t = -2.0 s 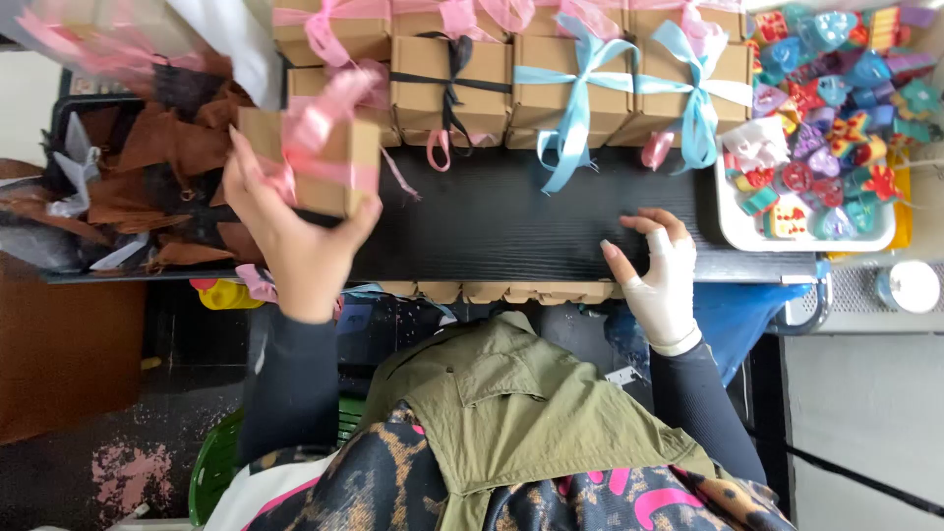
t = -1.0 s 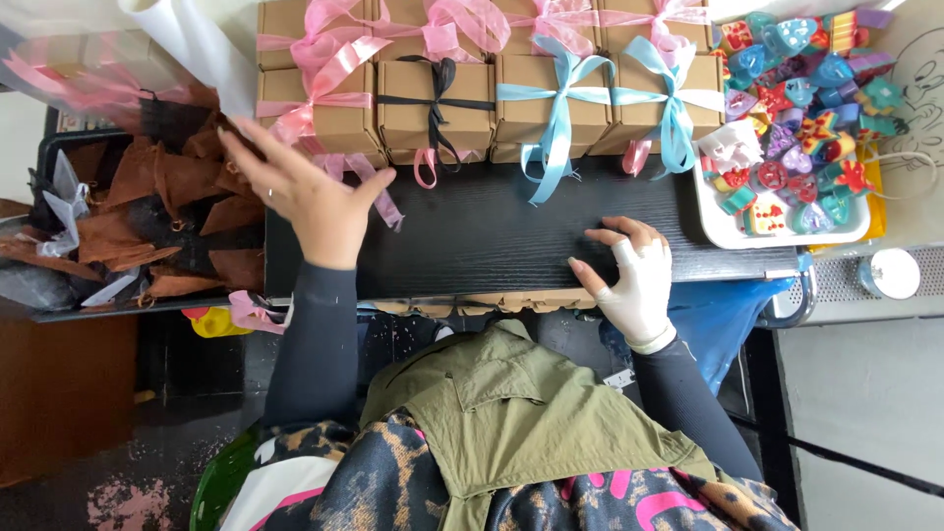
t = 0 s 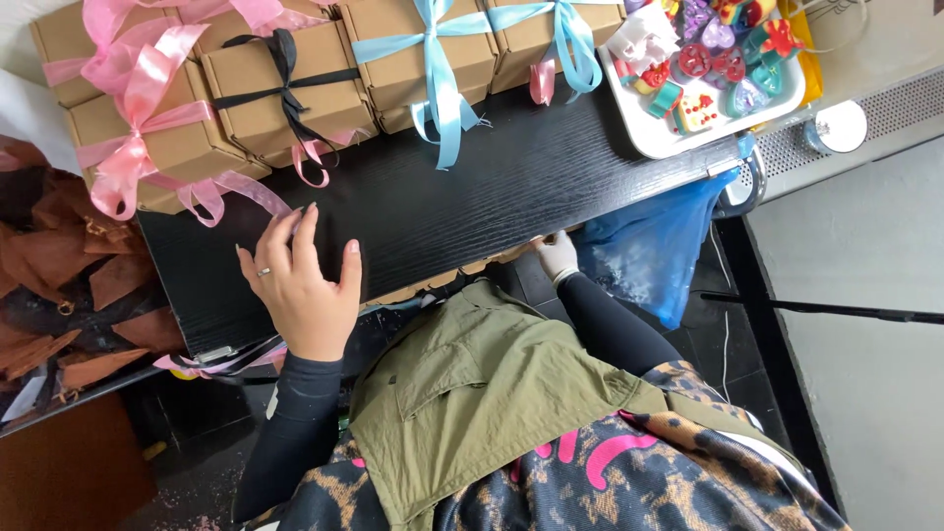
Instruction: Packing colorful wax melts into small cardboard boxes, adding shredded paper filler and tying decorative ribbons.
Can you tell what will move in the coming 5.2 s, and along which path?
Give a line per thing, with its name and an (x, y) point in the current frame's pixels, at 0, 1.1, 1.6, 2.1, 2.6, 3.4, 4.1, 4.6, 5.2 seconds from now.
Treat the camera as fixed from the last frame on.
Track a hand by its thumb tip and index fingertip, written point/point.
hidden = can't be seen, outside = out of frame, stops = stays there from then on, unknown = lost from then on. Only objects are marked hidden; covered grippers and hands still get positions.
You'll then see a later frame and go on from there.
open cardboard box with hinged lid: hidden (601, 272) (547, 252) (397, 197) (404, 192) stops
handful of blue and white shredded paper: hidden hidden hidden hidden hidden hidden (561, 251) (564, 251) (644, 238)
blue plastic bag of shredded paper: (649, 254) (649, 254) (649, 254) (649, 254) (642, 240) (643, 239) (665, 236) (664, 232) (634, 236)
left hand: (355, 244)/(313, 209) (547, 345)/(566, 322) (526, 326)/(521, 240) (408, 252)/(343, 184) (498, 333)/(516, 300) (561, 276)/(555, 245) (562, 264)/(555, 232) (554, 264)/(550, 244) (547, 263)/(541, 251)
right hand: (529, 238)/(542, 228) (700, 267)/(661, 240) (722, 292)/(637, 294) (652, 221)/(688, 222) (598, 230)/(595, 238) (592, 300)/(608, 294) (562, 257)/(563, 246) (568, 253)/(568, 232) (647, 221)/(640, 224)

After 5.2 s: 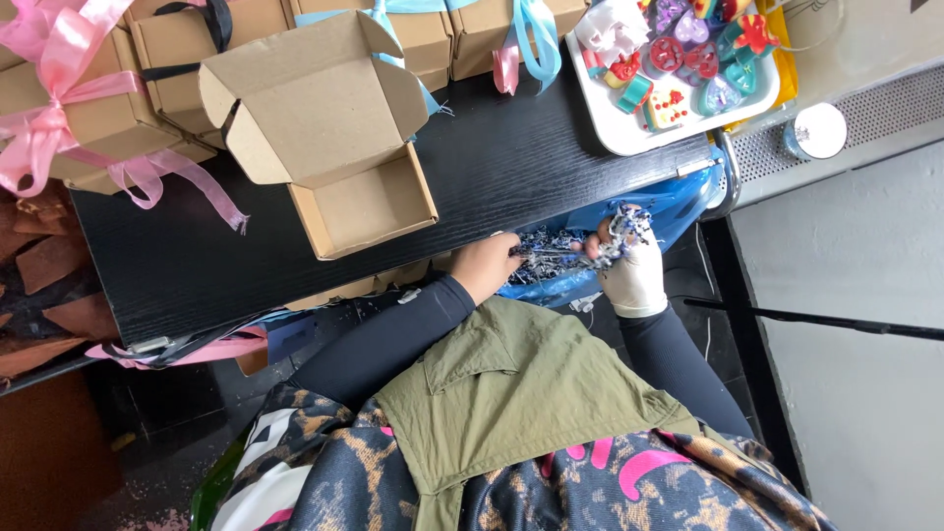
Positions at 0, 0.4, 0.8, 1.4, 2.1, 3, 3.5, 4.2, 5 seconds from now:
handful of blue and white shredded paper: (619, 236) (595, 254) (568, 257) (563, 262) (735, 301) (469, 269) (432, 245) (373, 206) (374, 207)
blue plastic bag of shredded paper: (605, 233) (622, 223) (623, 219) (629, 225) (605, 237) (565, 241) stops
left hand: (523, 259)/(518, 246) (533, 278)/(549, 234) (535, 271)/(531, 258) (529, 272)/(532, 260) (517, 267)/(527, 247) (440, 213)/(485, 222) (354, 254)/(394, 199) (403, 228)/(390, 170) (396, 271)/(359, 248)
right hand: (622, 219)/(616, 221) (634, 240)/(596, 253) (550, 270)/(566, 261) (593, 229)/(567, 237) (834, 246)/(777, 273) (448, 247)/(463, 232) (371, 336)/(332, 266) (431, 240)/(430, 209) (412, 276)/(412, 222)

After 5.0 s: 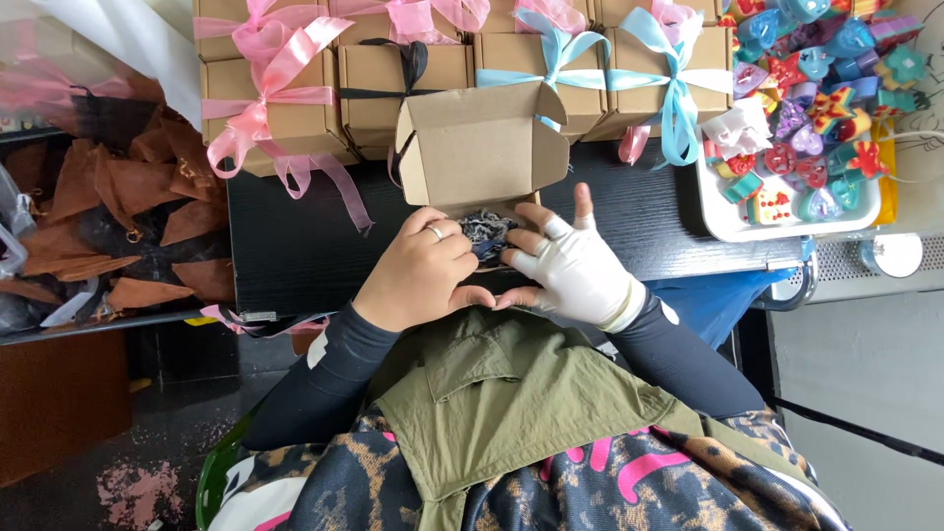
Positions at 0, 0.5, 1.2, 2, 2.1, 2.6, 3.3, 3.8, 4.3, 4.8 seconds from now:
handful of blue and white shredded paper: (485, 236) (494, 236) (500, 242) (515, 241) stops
small white wiping cloth: (736, 128) (736, 128) (736, 128) (736, 135) (736, 135) (755, 143) (787, 155) (684, 202) (575, 251) (539, 297)
lilac heart-shaped wax melt: hidden hidden hidden hidden hidden hidden (753, 135) (571, 272) (530, 300) (524, 322)
left hand: (500, 301)/(461, 270) (510, 286)/(479, 255) (500, 286)/(482, 264) (515, 293)/(512, 244) (514, 291)/(509, 241) (509, 285)/(506, 236) (502, 275)/(501, 245) (543, 300)/(571, 247) (516, 309)/(532, 251) (511, 334)/(507, 235)
right hand: (501, 306)/(510, 255) (507, 294)/(506, 248) (515, 300)/(523, 253) (707, 149)/(753, 149) (713, 153)/(740, 156) (777, 124)/(768, 107) (722, 163)/(782, 151) (536, 295)/(597, 255) (576, 270)/(594, 244) (546, 328)/(542, 309)

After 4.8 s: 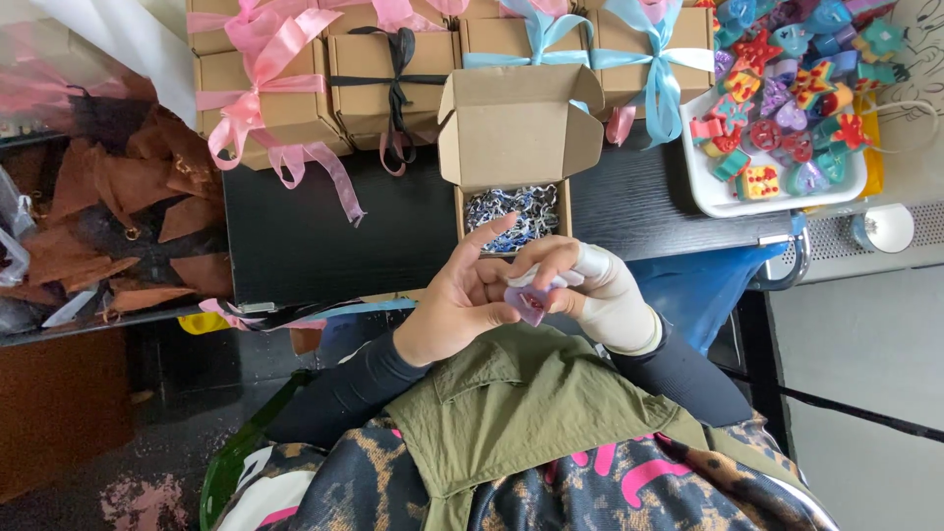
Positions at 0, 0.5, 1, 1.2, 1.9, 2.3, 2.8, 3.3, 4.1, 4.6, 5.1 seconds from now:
small white wiping cloth: (543, 276) (549, 264) (556, 268) (505, 282) (555, 329) (638, 266) hidden hidden hidden (664, 237) (620, 246)
lilac heart-shaped wax melt: (528, 302) (521, 276) (535, 300) (545, 301) (551, 304) (486, 259) (419, 231) stops
purple tree-shaped wax melt: hidden hidden hidden hidden hidden hidden hidden hidden (790, 98) (617, 215) (518, 281)
left hand: (515, 315)/(509, 217) (517, 299)/(518, 253) (531, 319)/(536, 284) (536, 309)/(549, 284) (533, 332)/(557, 293) (501, 286)/(487, 233) (430, 247)/(411, 217) (435, 247)/(415, 219) (436, 247)/(414, 217) (495, 273)/(494, 240) (510, 302)/(524, 254)
right hand: (550, 306)/(545, 289) (530, 292)/(554, 287) (574, 267)/(547, 248) (580, 314)/(508, 264) (568, 325)/(507, 283) (609, 254)/(616, 264) (764, 123)/(805, 86) (757, 120)/(794, 91) (759, 121)/(820, 100) (635, 245)/(637, 202) (604, 287)/(587, 220)

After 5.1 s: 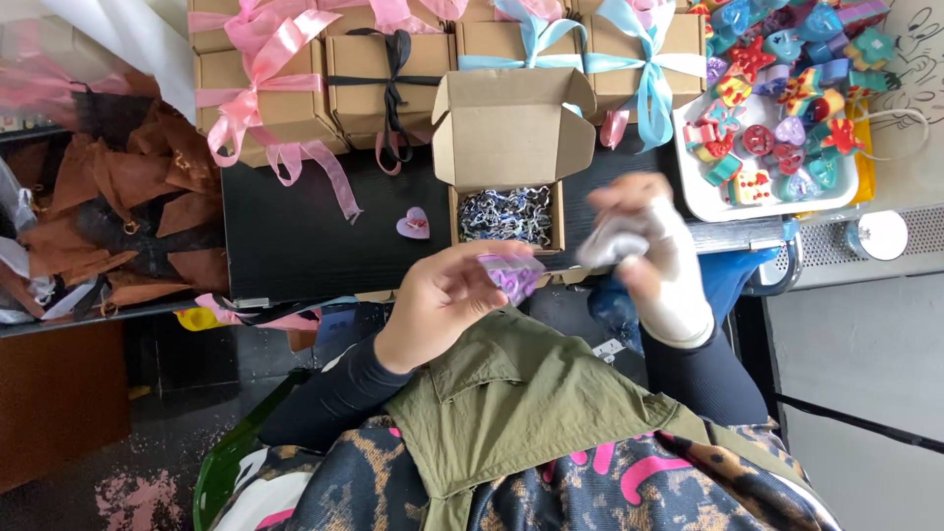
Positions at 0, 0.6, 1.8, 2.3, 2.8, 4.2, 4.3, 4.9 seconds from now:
small white wiping cloth: (612, 240) (525, 310) (554, 286) (563, 284) (549, 271) (649, 182) stops
purple tree-shaped wax melt: (512, 276) (518, 332) (524, 252) (524, 261) (511, 264) (386, 233) (375, 233) (375, 233)
left hand: (503, 296)/(518, 248) (514, 339)/(506, 233) (522, 280)/(518, 230) (535, 296)/(532, 237) (524, 290)/(520, 241) (367, 238)/(414, 214) (363, 235)/(404, 203) (101, 138)/(64, 106)
right hand: (597, 281)/(581, 216) (554, 367)/(507, 310) (543, 331)/(576, 296) (539, 291)/(581, 297) (551, 267)/(581, 246) (645, 208)/(644, 184) (638, 211)/(643, 180) (628, 206)/(636, 190)

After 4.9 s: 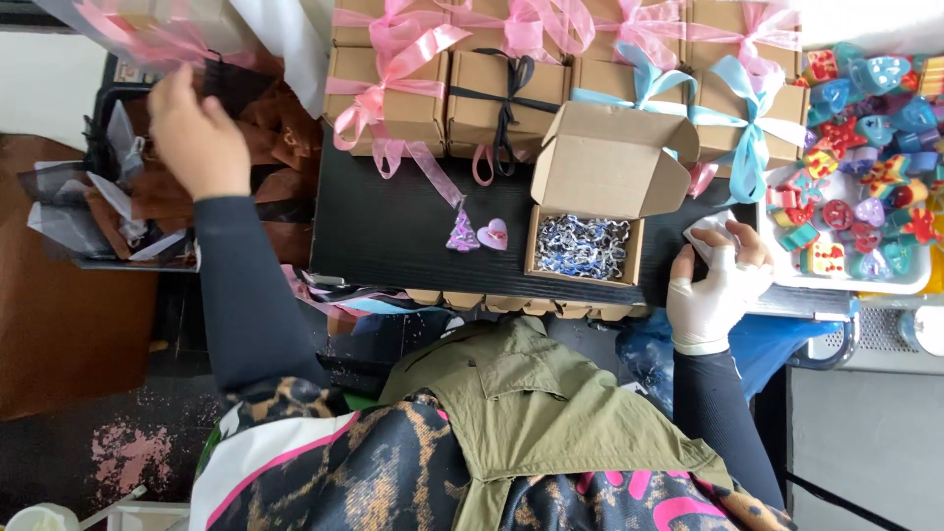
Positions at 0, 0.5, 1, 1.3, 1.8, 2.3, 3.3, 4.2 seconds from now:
black organza pouch: (233, 83) (247, 79) (199, 163) (50, 206) (50, 206) (50, 206) (50, 206) hidden
sheer white organza pouches: (125, 145) (125, 145) (125, 145) (125, 145) (137, 156) (153, 142) (148, 122) (509, 240)
left hand: (209, 104)/(187, 71) (234, 82)/(217, 75) (189, 163)/(180, 150) (186, 203)/(176, 193) (144, 201)/(135, 193) (167, 164)/(171, 151) (139, 147)/(128, 107) (471, 274)/(478, 237)
right hand: (686, 253)/(697, 240) (683, 251)/(694, 241) (697, 259)/(706, 249) (708, 243)/(712, 241) (701, 237)/(703, 239) (693, 241)/(699, 239) (688, 243)/(695, 235) (583, 291)/(597, 246)

